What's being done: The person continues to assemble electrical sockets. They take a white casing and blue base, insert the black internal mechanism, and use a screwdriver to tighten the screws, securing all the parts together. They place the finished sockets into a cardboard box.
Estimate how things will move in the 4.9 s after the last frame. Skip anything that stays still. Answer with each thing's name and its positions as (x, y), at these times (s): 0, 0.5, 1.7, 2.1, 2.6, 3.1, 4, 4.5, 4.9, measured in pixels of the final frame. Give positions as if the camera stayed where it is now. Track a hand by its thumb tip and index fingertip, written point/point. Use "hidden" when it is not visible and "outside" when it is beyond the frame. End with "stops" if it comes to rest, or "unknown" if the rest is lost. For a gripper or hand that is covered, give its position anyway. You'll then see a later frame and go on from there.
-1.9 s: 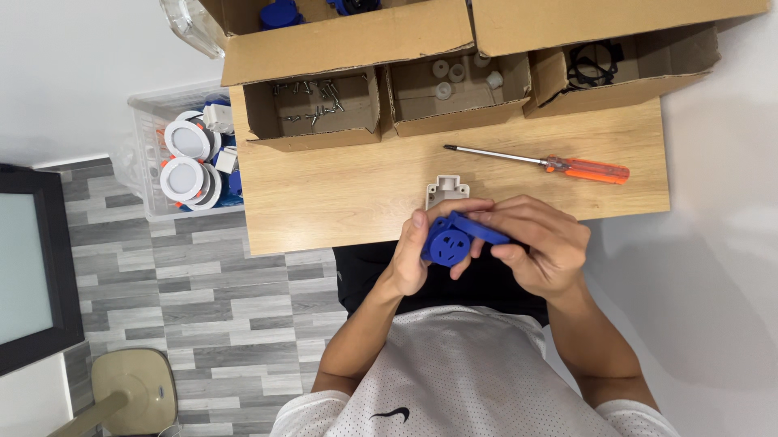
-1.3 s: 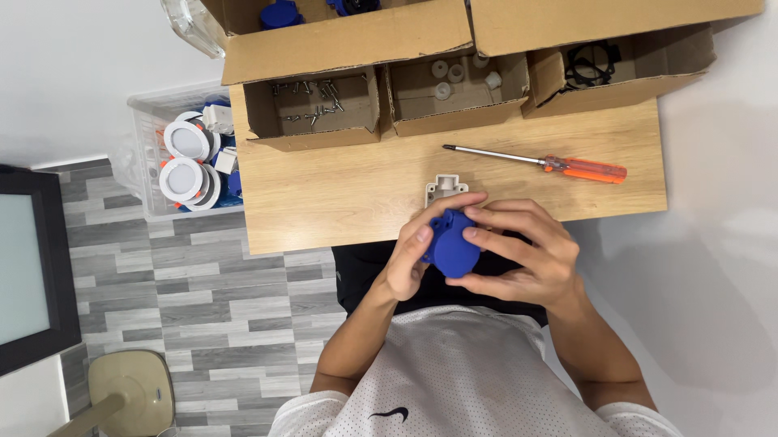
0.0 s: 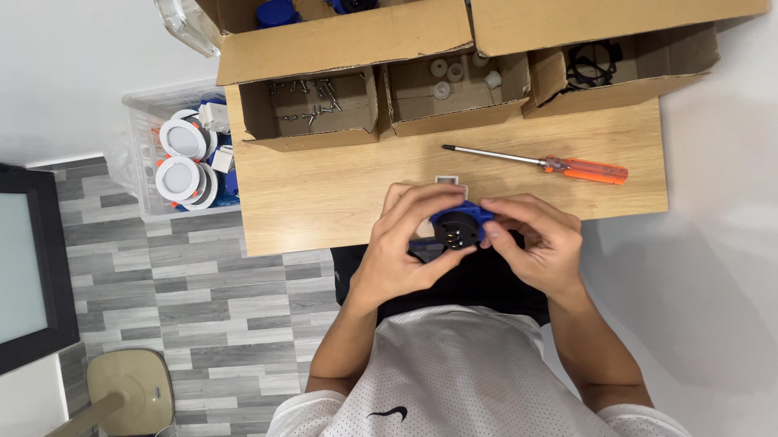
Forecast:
left hand: (474, 246)/(465, 196) (458, 235)/(458, 193) (457, 233)/(453, 198) (455, 233)/(456, 221) (458, 242)/(445, 191) (460, 242)/(451, 206) (461, 247)/(454, 203) (453, 243)/(444, 196) (456, 237)/(454, 214)
right hand: (487, 223)/(485, 202) (484, 226)/(484, 204) (483, 232)/(486, 193) (486, 223)/(482, 196) (474, 239)/(476, 210) (481, 228)/(481, 197) (489, 233)/(486, 194) (479, 239)/(482, 209) (484, 227)/(477, 186)

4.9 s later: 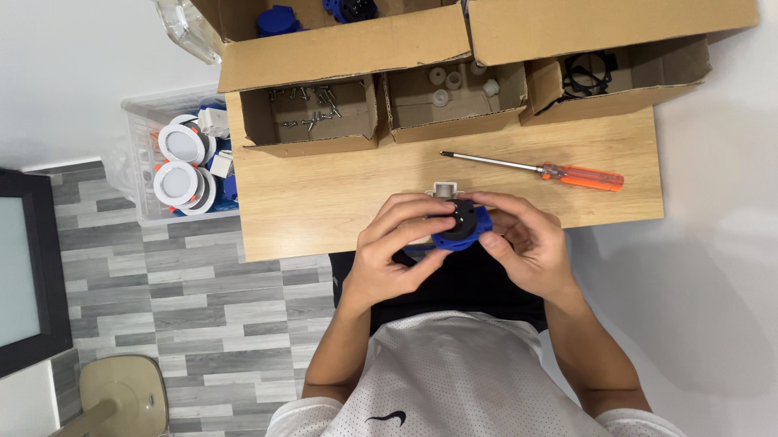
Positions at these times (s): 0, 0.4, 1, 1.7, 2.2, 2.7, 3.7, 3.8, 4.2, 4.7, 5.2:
blue socket with flip lid: (461, 225) (458, 227) (462, 225) (458, 232) (457, 230) (455, 231) (455, 231) (456, 231) (455, 231) (430, 213) outside
white socket casing: (445, 192) (445, 192) (445, 192) (445, 192) (445, 192) (445, 192) (445, 192) (445, 192) (445, 192) (445, 192) (442, 216)
left hand: (456, 244)/(455, 221) (461, 258)/(444, 198) (458, 248)/(453, 218) (458, 256)/(446, 207) (457, 252)/(449, 215) (458, 253)/(447, 206) (459, 256)/(446, 204) (460, 256)/(448, 205) (461, 253)/(448, 203) (437, 240)/(415, 187) (288, 18)/outside
right hand: (484, 234)/(477, 193) (473, 250)/(479, 209) (489, 228)/(481, 198) (479, 252)/(478, 207) (484, 242)/(481, 205) (481, 244)/(480, 211) (481, 241)/(478, 206) (480, 241)/(479, 206) (479, 240)/(479, 205) (486, 222)/(480, 189) (449, 224)/(452, 186)

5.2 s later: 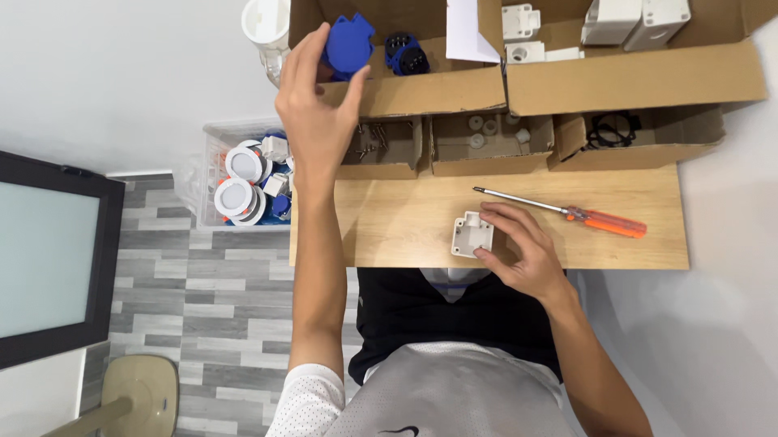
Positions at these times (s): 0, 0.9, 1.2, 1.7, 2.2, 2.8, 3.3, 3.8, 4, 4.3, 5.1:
blue socket with flip lid: (349, 46) (392, 68) stops
orange screwdriver handle: (608, 222) (608, 222) (608, 222) (608, 222) (608, 222) (608, 222) (608, 222) (608, 222) (608, 222) (608, 222) (578, 266)
metal screwdriver shaft: (520, 200) (520, 200) (520, 200) (520, 200) (520, 200) (520, 200) (520, 200) (520, 200) (520, 200) (520, 200) (604, 234)
left hand: (364, 68)/(328, 28) (438, 225)/(430, 200) (489, 270)/(466, 205) (477, 263)/(467, 210) (469, 256)/(465, 211) (477, 265)/(467, 206) (476, 263)/(468, 207) (484, 265)/(474, 214) (484, 257)/(466, 212) (482, 254)/(462, 213) (483, 258)/(460, 212)
right hand: (476, 248)/(482, 214) (466, 257)/(482, 207) (465, 264)/(489, 210) (474, 270)/(496, 208) (477, 263)/(504, 212) (478, 253)/(496, 220) (477, 252)/(496, 218) (483, 257)/(492, 215) (501, 250)/(510, 201) (528, 216)/(530, 193) (593, 249)/(598, 257)

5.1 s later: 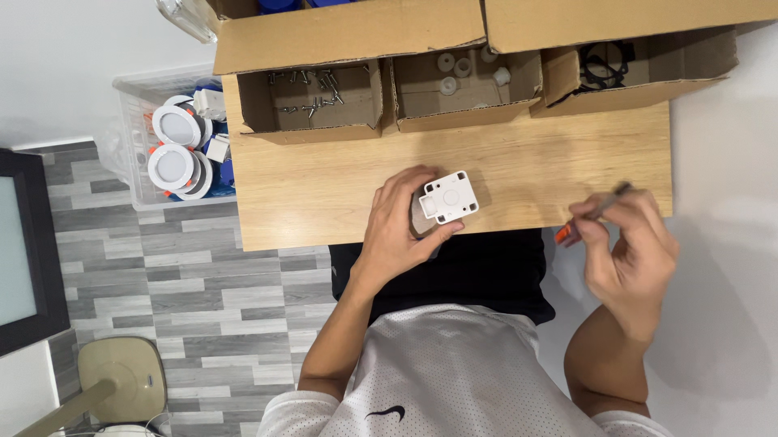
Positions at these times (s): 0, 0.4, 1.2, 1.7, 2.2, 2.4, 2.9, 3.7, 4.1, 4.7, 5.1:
orange screwdriver handle: (568, 232) (477, 275) (397, 223) (418, 203) (419, 210) (417, 207) stops
metal screwdriver shaft: (605, 203) (566, 269) (605, 225) (550, 229) (533, 234) (531, 236) (534, 230) (536, 229) (535, 227) (533, 225) (530, 233)
left hand: (462, 229)/(433, 178) (502, 305)/(496, 255) (442, 236)/(426, 205) (454, 220)/(452, 174) (465, 213)/(445, 177) stops
right hand: (585, 213)/(590, 222) (518, 275)/(507, 268) (598, 233)/(585, 225) (507, 218)/(507, 213) (492, 224)/(492, 218) (490, 226)/(492, 219) (493, 221)/(494, 214) (490, 219)/(492, 212) (489, 217)/(491, 212) (486, 219)/(487, 213) (483, 228)/(484, 221)

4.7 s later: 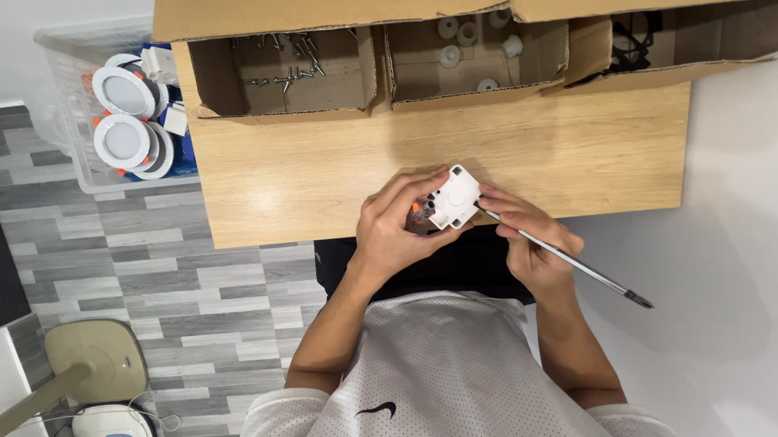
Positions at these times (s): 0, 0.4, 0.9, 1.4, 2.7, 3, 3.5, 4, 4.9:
metal screwdriver shaft: (563, 255) (560, 265) (548, 272) (544, 273) (546, 274) (544, 274) (545, 274) (536, 246) (523, 239)
right hand: (494, 227)/(494, 217) (490, 236)/(490, 226) (479, 245)/(480, 236) (477, 243)/(481, 234) (477, 242)/(480, 232) (475, 243)/(478, 233) (476, 244)/(479, 234) (465, 222)/(466, 212) (458, 219)/(461, 209)

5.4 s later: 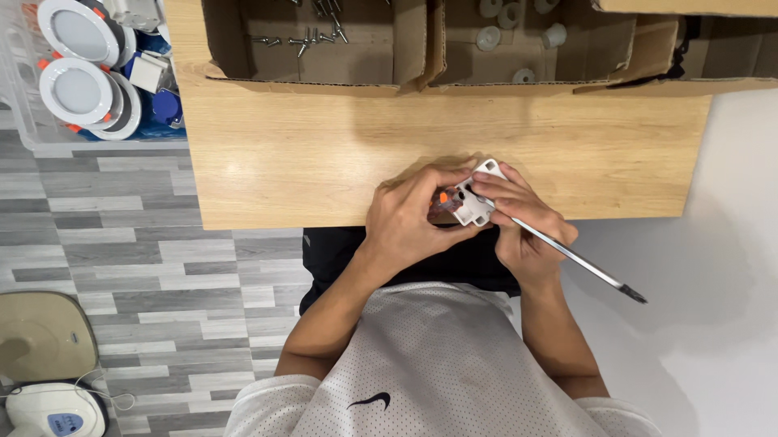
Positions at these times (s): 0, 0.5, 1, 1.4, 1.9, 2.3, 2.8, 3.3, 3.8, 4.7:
orange screwdriver handle: (446, 200) (446, 199) (447, 194) (454, 190) (447, 206) (446, 268) (470, 297) (465, 295) (547, 264) (641, 187)
metal screwdriver shaft: (558, 245) (553, 247) (556, 245) (577, 239) (618, 248) (627, 257) (606, 277) (584, 302) (735, 253) (516, 138)
left hand: (488, 213)/(470, 172) (484, 216)/(467, 174) (490, 222)/(471, 173) (495, 225)/(484, 170) (505, 244)/(475, 170) (469, 279)/(475, 248) (500, 306)/(502, 274) (490, 318)/(481, 292) (503, 264)/(484, 222) (487, 228)/(480, 161)
right hand: (488, 216)/(492, 207) (487, 216)/(491, 205) (492, 210)/(496, 202) (509, 206)/(510, 199) (564, 232)/(549, 221) (570, 251)/(562, 237) (519, 276)/(524, 273) (494, 308)/(501, 308) (621, 266)/(595, 252) (545, 151)/(543, 143)

